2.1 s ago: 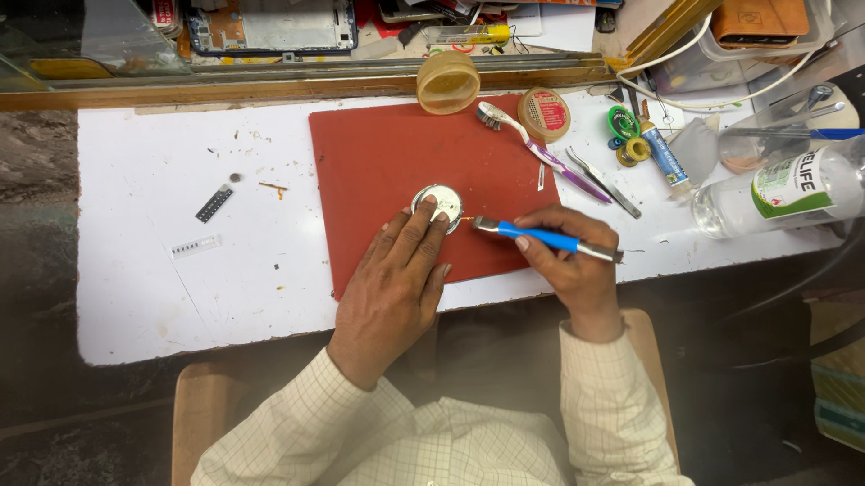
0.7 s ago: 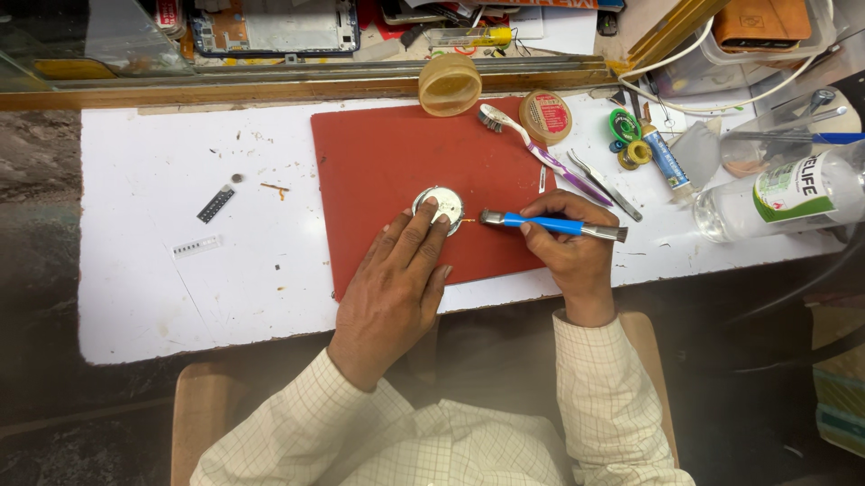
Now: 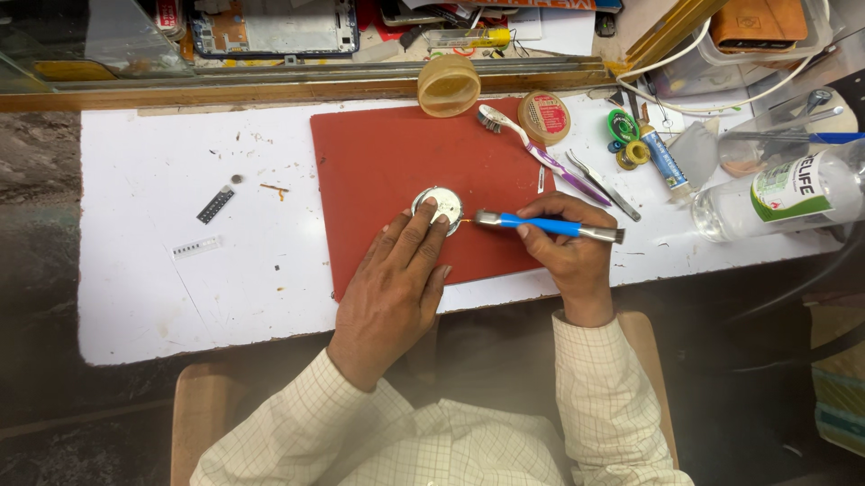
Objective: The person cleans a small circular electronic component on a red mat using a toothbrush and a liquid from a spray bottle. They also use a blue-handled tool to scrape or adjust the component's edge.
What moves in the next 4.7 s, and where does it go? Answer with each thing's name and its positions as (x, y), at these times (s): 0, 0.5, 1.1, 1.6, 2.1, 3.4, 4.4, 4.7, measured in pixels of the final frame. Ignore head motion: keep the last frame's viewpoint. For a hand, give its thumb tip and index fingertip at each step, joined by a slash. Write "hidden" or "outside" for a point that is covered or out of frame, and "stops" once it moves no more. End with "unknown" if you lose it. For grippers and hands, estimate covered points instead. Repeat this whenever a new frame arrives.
blue-handled metal scraper tool: (547, 225) (551, 226) (546, 228) (538, 233) (550, 230) (541, 231) (574, 222) (549, 227)
right hand: (518, 225)/(521, 214) (522, 224)/(525, 214) (515, 226)/(522, 216) (513, 232)/(518, 220) (517, 225)/(522, 216) (511, 231)/(517, 219) (545, 217)/(551, 204) (517, 228)/(525, 214)

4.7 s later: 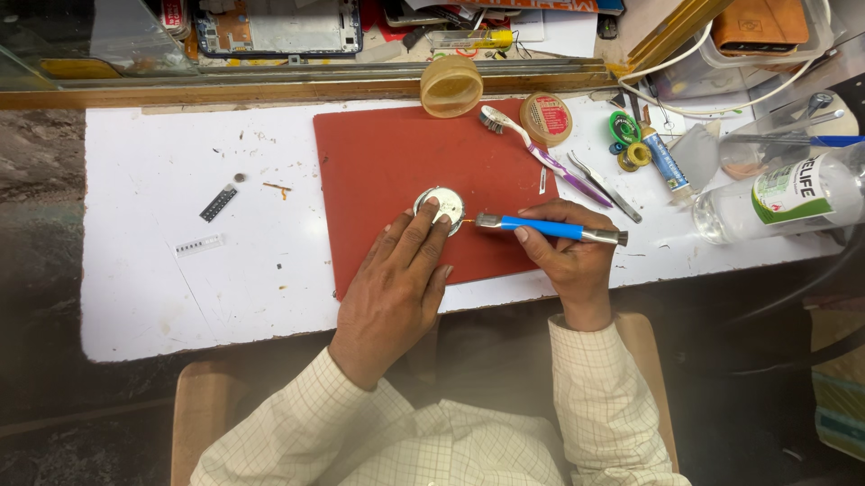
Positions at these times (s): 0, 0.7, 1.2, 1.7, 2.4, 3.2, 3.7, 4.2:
blue-handled metal scraper tool: (550, 228) (539, 234) (551, 231) (545, 231) (560, 187) (559, 175) stops
purple and white toothbrush: (546, 158) (546, 158) (546, 158) (546, 158) (546, 158) (546, 158) (542, 111) outside
right hand: (518, 229)/(526, 215) (511, 232)/(518, 221) (514, 227)/(521, 217) (516, 227)/(520, 219) (549, 197)/(545, 171) (593, 193)/(562, 171) (522, 94)/(521, 67) outside

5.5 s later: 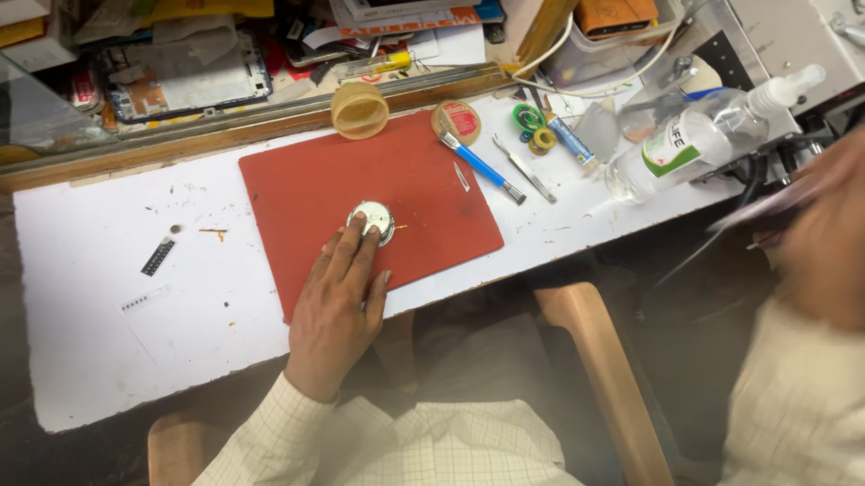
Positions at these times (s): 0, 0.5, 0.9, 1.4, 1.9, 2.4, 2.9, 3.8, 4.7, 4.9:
purple and white toothbrush: (770, 205) (462, 365) (421, 280) (423, 269) (425, 276) (434, 288) (434, 282) (465, 275) (555, 145) (543, 150)
right hand: (803, 132)/(789, 120) (476, 411)/(464, 368) (441, 327)/(437, 285) (450, 329)/(446, 282) (452, 330)/(447, 283) (462, 342)/(456, 291) (464, 325)/(456, 282) (498, 308)/(489, 268) (559, 167)/(561, 147) (510, 173)/(514, 155)

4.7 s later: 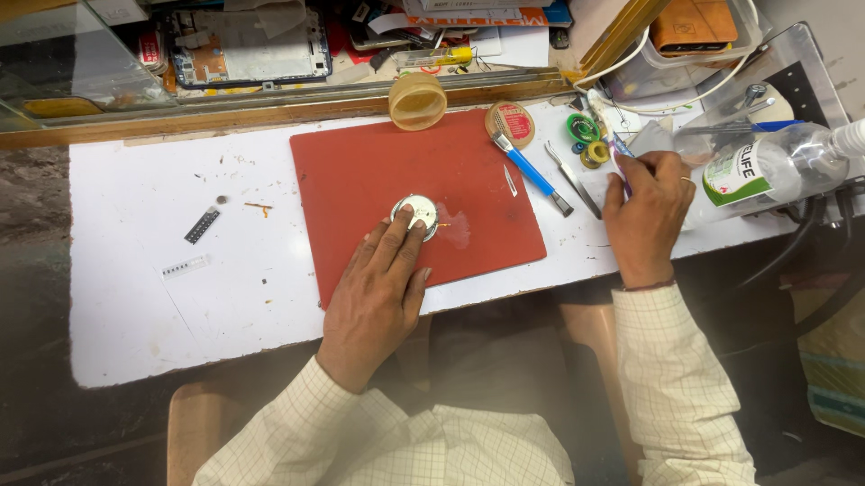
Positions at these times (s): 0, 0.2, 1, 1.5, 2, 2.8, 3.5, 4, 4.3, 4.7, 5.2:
blue-handled metal scraper tool: (531, 173) (531, 173) (547, 207) (517, 220) (551, 205) (511, 227) (523, 226) (518, 227) (516, 227) (523, 224) (515, 228)
right hand: (608, 181)/(614, 161) (560, 182)/(567, 165) (549, 232)/(536, 200) (490, 230)/(484, 216) (532, 201)/(513, 212) (486, 235)/(480, 221) (488, 232)/(490, 222) stops

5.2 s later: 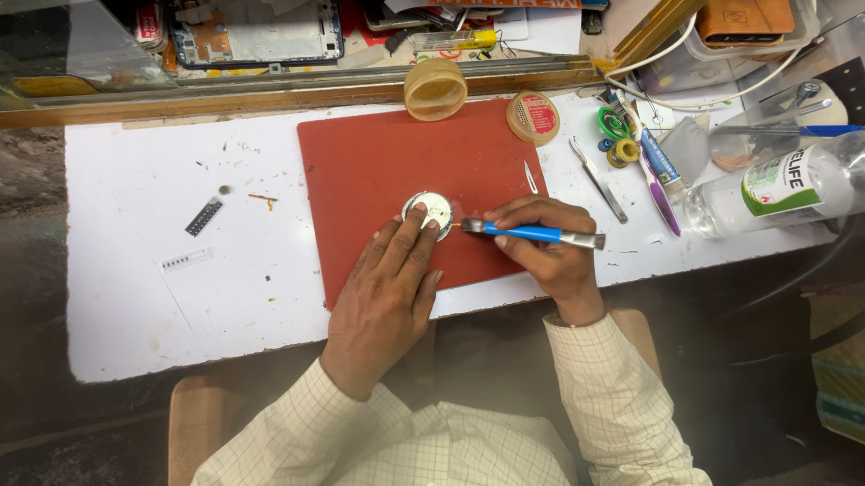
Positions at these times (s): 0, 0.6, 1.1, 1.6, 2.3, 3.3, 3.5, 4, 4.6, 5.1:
blue-handled metal scraper tool: (532, 232) (549, 221) (530, 230) (530, 230) (534, 231) (542, 233) (535, 233) (528, 233) (532, 233) (541, 233)
right hand: (503, 233)/(505, 225) (520, 226)/(525, 213) (500, 227)/(504, 217) stops

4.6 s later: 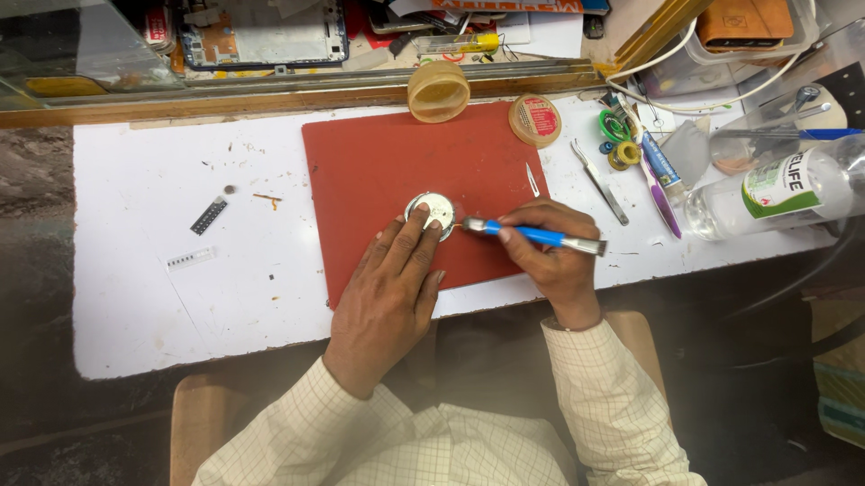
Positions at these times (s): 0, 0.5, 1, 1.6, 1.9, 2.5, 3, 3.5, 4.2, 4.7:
blue-handled metal scraper tool: (535, 235) (544, 235) (536, 236) (538, 236) (540, 235) (541, 236) (582, 223) (593, 193) (592, 204) (592, 204)
right hand: (503, 229)/(508, 223) (504, 225)/(509, 220) (504, 227)/(510, 223) (505, 227)/(509, 221) (507, 226)/(512, 222) (505, 227)/(510, 223) (573, 208)/(562, 211) (581, 193)/(593, 173) (531, 187)/(544, 185) (538, 179)/(545, 186)

